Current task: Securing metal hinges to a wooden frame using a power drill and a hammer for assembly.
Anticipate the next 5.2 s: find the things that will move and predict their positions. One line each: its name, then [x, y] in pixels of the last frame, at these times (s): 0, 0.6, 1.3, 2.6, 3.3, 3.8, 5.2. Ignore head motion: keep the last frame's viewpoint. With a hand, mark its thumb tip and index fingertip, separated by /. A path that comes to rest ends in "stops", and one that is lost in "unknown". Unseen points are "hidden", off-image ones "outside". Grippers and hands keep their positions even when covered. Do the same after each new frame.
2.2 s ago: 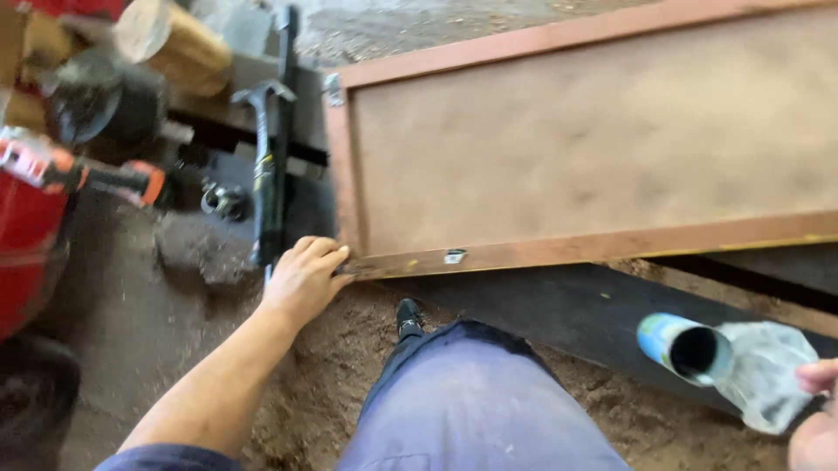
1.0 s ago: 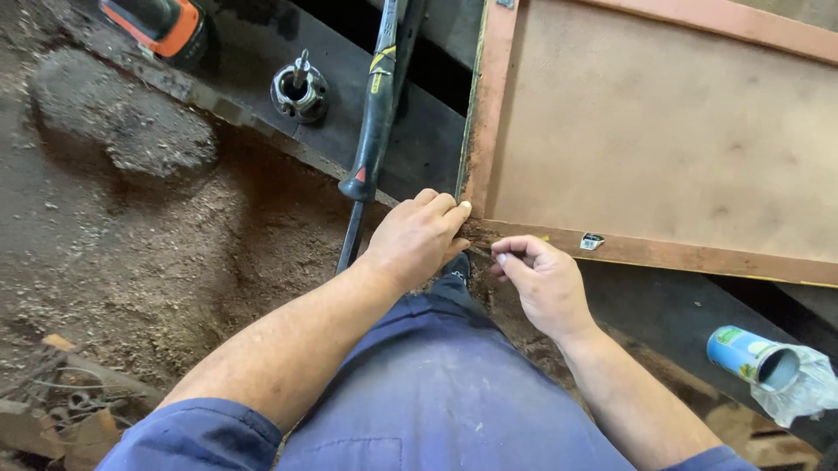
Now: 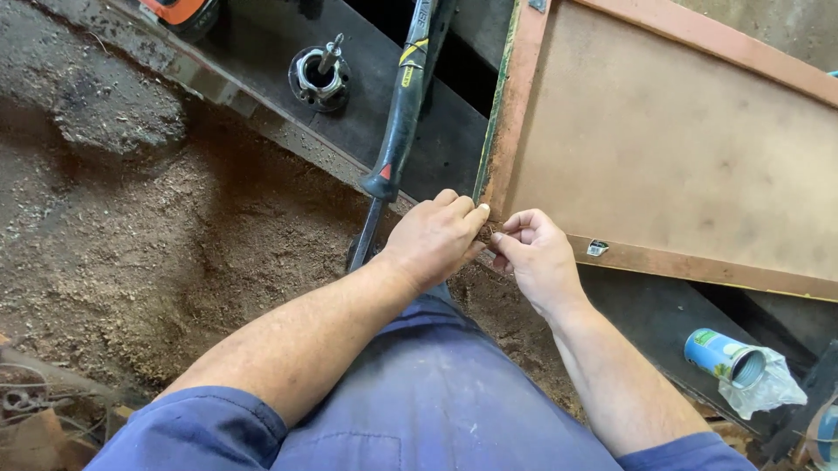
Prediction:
left hand: [479, 248]/[480, 215] [480, 249]/[479, 217] [480, 247]/[478, 218] [478, 250]/[476, 224] [479, 250]/[477, 227] [481, 252]/[479, 227] [428, 181]/[406, 123]
right hand: [495, 237]/[504, 228] [491, 235]/[503, 225] [492, 234]/[504, 222] [484, 235]/[489, 224] [491, 240]/[492, 220] [508, 238]/[505, 213] [496, 256]/[502, 197]

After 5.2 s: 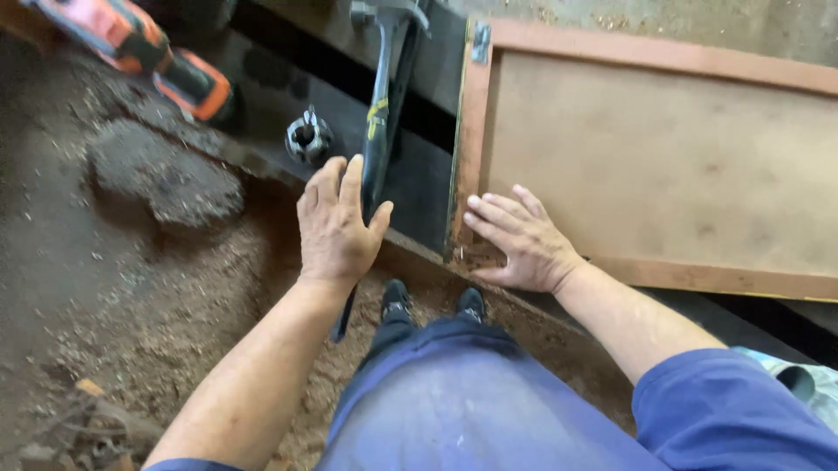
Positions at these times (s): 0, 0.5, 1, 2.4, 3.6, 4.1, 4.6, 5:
claw hammer with black and yellow grip: [378, 113] [372, 112] [340, 286] [354, 280] [354, 284] [355, 270] stops
left hand: [389, 206]/[361, 160] [376, 177]/[354, 125] [319, 296]/[322, 277] [323, 274]/[342, 256] [324, 275]/[342, 258] [322, 264]/[337, 249] [322, 259]/[334, 245] [319, 250]/[339, 243]

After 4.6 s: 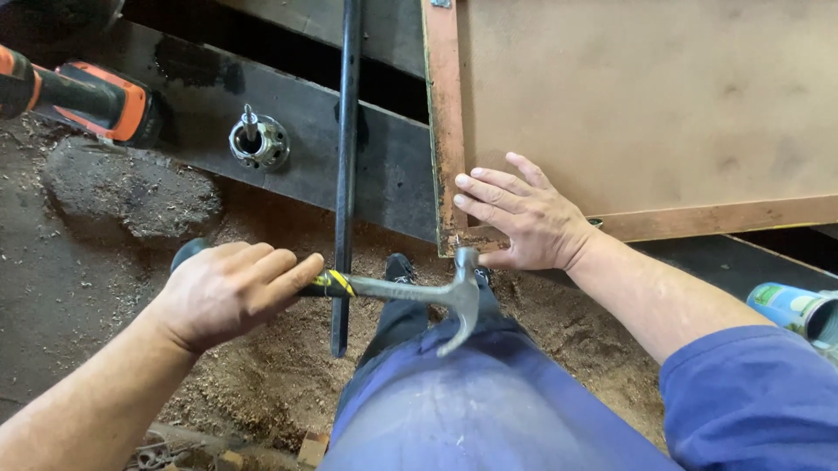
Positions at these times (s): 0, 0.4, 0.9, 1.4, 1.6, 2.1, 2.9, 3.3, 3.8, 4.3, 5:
claw hammer with black and yellow grip: [337, 283] [339, 287] [339, 285] [336, 274] [341, 286] [352, 363] [454, 379] [460, 400] [450, 445] [331, 406] [297, 340]
left hand: [298, 288]/[310, 267] [293, 280]/[314, 265] [292, 275]/[315, 262] [287, 266]/[313, 252] [288, 272]/[321, 260] [329, 381]/[332, 349] [472, 388]/[465, 398] [471, 405]/[466, 407] [458, 450]/[453, 450] [318, 427]/[297, 419] [282, 363]/[280, 321]
right hand: [473, 262]/[454, 201] [472, 262]/[454, 201] [472, 259]/[454, 201] [477, 257]/[453, 200] [476, 257]/[454, 200] [469, 261]/[456, 200] [480, 270]/[461, 208] [481, 268]/[462, 207] [482, 270]/[464, 209] [482, 229]/[471, 213] [456, 202]/[454, 169]

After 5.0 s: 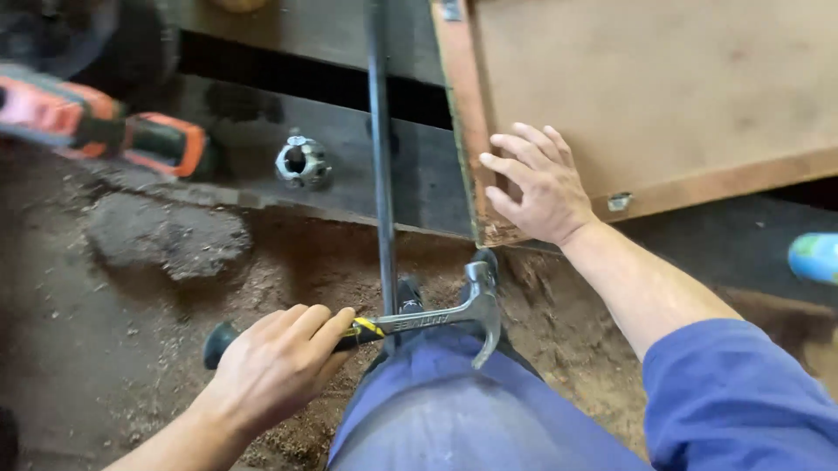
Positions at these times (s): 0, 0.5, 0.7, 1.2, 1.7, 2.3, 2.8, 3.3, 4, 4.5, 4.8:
claw hammer with black and yellow grip: [364, 328] [397, 301] [401, 294] [398, 285] [397, 280] [396, 276] [396, 277] [397, 281] [398, 287] [394, 268] [393, 266]
left hand: [353, 351]/[348, 312] [379, 324]/[382, 280] [383, 317]/[386, 274] [381, 309]/[385, 267] [377, 305]/[383, 261] [377, 305]/[383, 260] [371, 305]/[382, 258] [374, 305]/[381, 261] [367, 303]/[383, 258] [372, 294]/[378, 250] [374, 292]/[380, 250]

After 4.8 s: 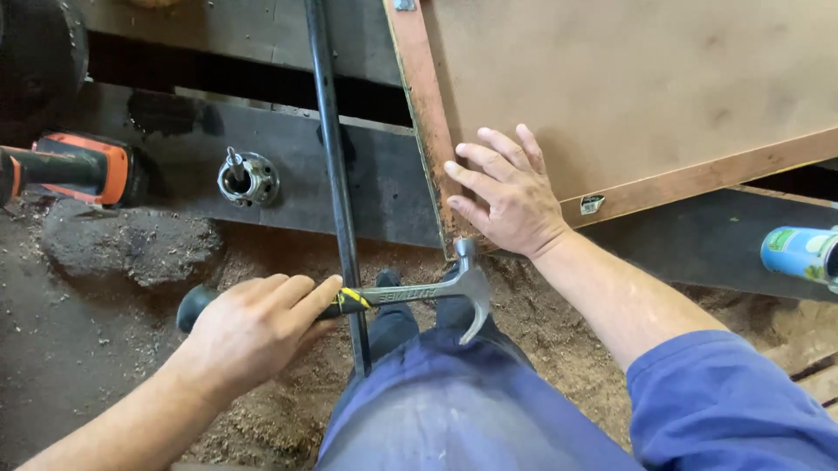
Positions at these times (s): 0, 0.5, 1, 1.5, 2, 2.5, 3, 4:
claw hammer with black and yellow grip: [352, 300] [354, 311] [348, 306] [350, 308] [350, 299] [368, 360] [351, 420] [381, 365]
left hand: [333, 330]/[336, 284] [331, 337]/[335, 293] [326, 337]/[330, 287] [327, 339]/[332, 287] [325, 334]/[336, 283] [354, 389]/[349, 342] [346, 456]/[337, 410] [382, 427]/[368, 373]
right hand: [447, 203]/[447, 173] [449, 203]/[447, 173] [448, 203]/[447, 173] [449, 202]/[448, 174] [449, 200]/[447, 173] [450, 199]/[447, 174] [455, 198]/[448, 177] [469, 197]/[456, 182]

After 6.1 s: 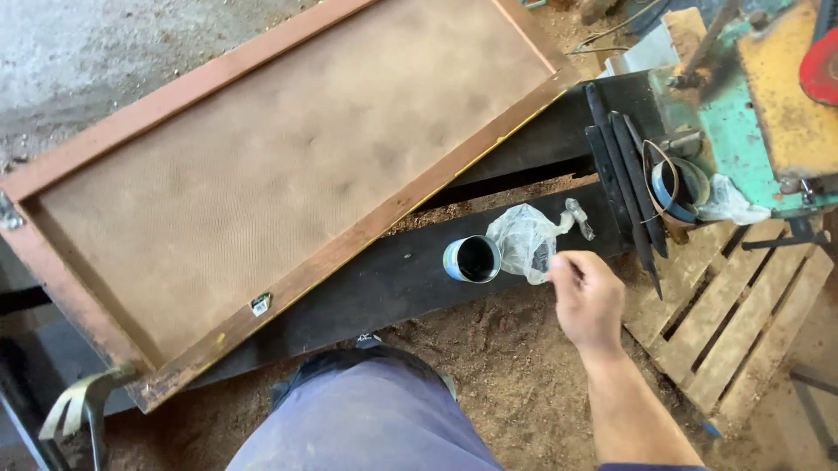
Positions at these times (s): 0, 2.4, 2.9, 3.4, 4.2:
small steel nail: hidden [538, 232] [497, 235] [256, 362] [147, 396]
right hand: [554, 262]/[545, 268] [542, 242]/[540, 234] [516, 235]/[515, 228] [268, 360]/[266, 361] [157, 392]/[156, 393]

